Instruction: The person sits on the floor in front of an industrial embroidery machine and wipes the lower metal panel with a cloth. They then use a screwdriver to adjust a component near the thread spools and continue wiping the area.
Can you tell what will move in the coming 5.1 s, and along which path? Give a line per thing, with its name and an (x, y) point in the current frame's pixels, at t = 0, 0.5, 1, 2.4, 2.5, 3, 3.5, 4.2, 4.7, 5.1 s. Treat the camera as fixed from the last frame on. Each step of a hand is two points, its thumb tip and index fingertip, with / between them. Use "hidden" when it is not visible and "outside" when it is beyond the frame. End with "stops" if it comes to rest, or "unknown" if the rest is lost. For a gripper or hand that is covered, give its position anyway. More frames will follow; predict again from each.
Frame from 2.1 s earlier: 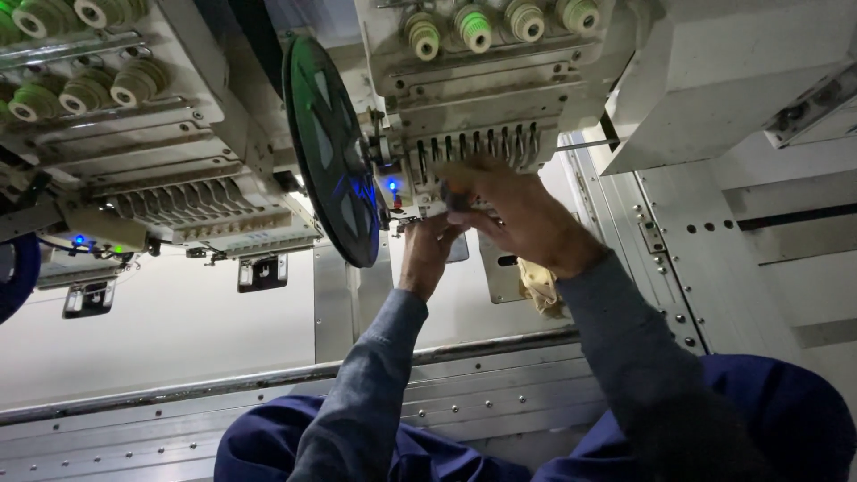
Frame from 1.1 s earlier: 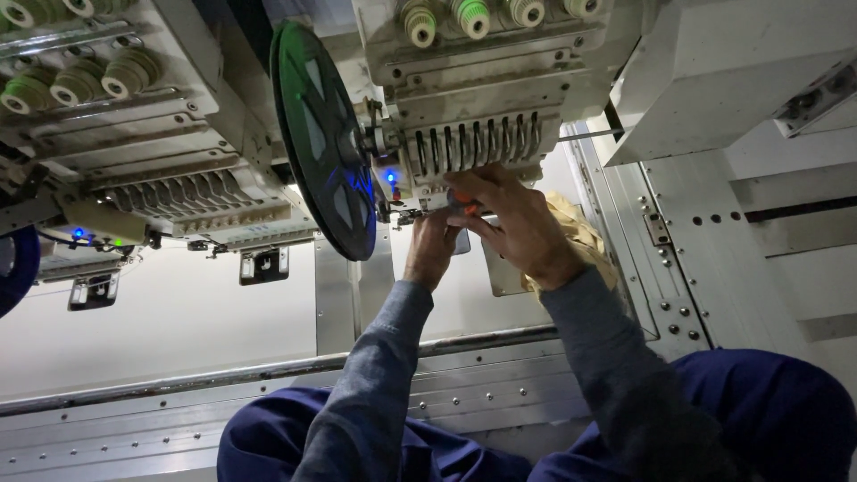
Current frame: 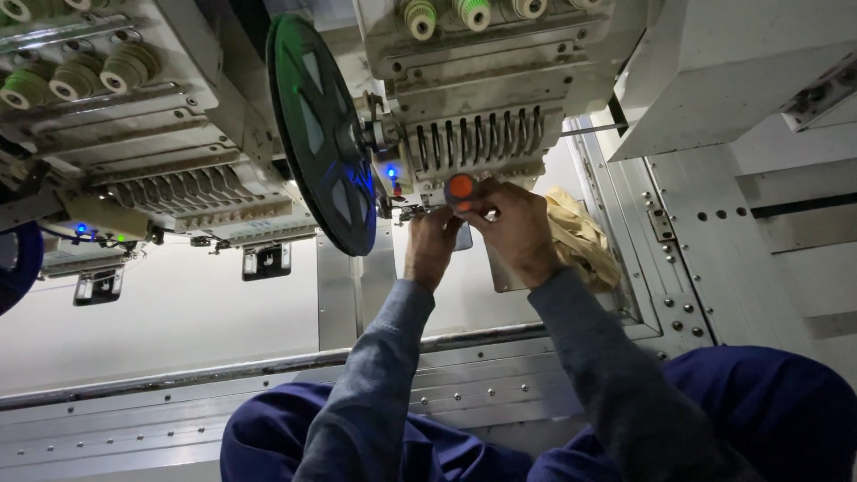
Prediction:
grey and orange screwdriver: (461, 194) (474, 191) (482, 194) (476, 191) (479, 184) (479, 190) (476, 192) (481, 188) (470, 183) (439, 199)
left hand: (468, 213)/(467, 213) (470, 214)/(474, 214) (474, 209)/(471, 203) (482, 214)/(475, 211) (479, 212)/(474, 209) (480, 210)/(482, 209) (475, 210)/(479, 209) (478, 216)/(475, 211) (466, 221)/(463, 216) (433, 215)/(437, 207)
right hand: (455, 215)/(473, 206) (462, 210)/(469, 207) (460, 212)/(474, 203) (461, 206)/(472, 205) (466, 205)/(470, 203) (463, 205)/(472, 198) (461, 206)/(472, 204) (456, 207)/(469, 202) (450, 214)/(462, 209) (431, 228)/(439, 211)

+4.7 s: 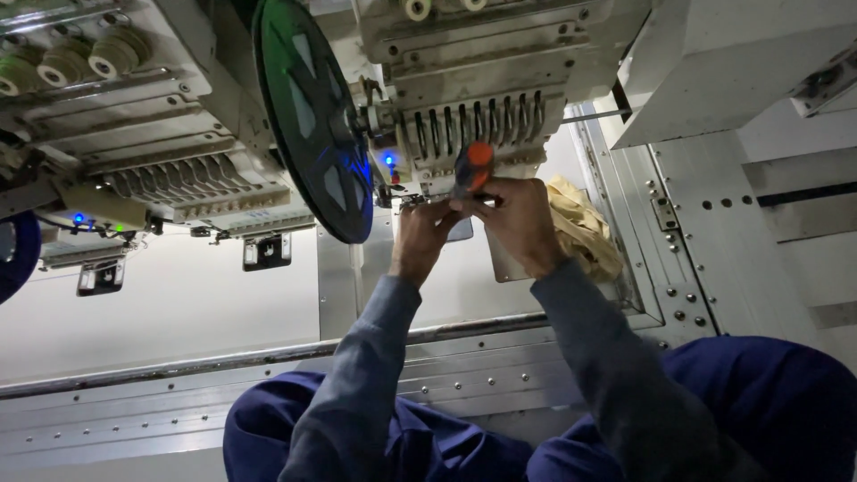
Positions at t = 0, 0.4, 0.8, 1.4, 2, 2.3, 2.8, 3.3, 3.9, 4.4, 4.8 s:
grey and orange screwdriver: (471, 171) (439, 188) (434, 195) (437, 190) (414, 192) (412, 193) (412, 193) (435, 196) (439, 195) (437, 183) (439, 201)
left hand: (468, 211)/(465, 206) (434, 205)/(438, 197) (435, 205)/(441, 194) (440, 208)/(446, 198) (431, 208)/(431, 201) (424, 215)/(418, 204) (433, 209)/(430, 201) (435, 208)/(436, 201) (436, 209)/(436, 194) (438, 208)/(442, 199) (432, 211)/(437, 194)
right hand: (451, 204)/(464, 198) (432, 217)/(440, 200) (426, 216)/(434, 197) (429, 218)/(434, 200) (416, 207)/(422, 205) (418, 209)/(424, 206) (412, 208)/(422, 213) (421, 198)/(437, 210) (425, 200)/(439, 203) (429, 201)/(432, 211) (423, 200)/(431, 218)

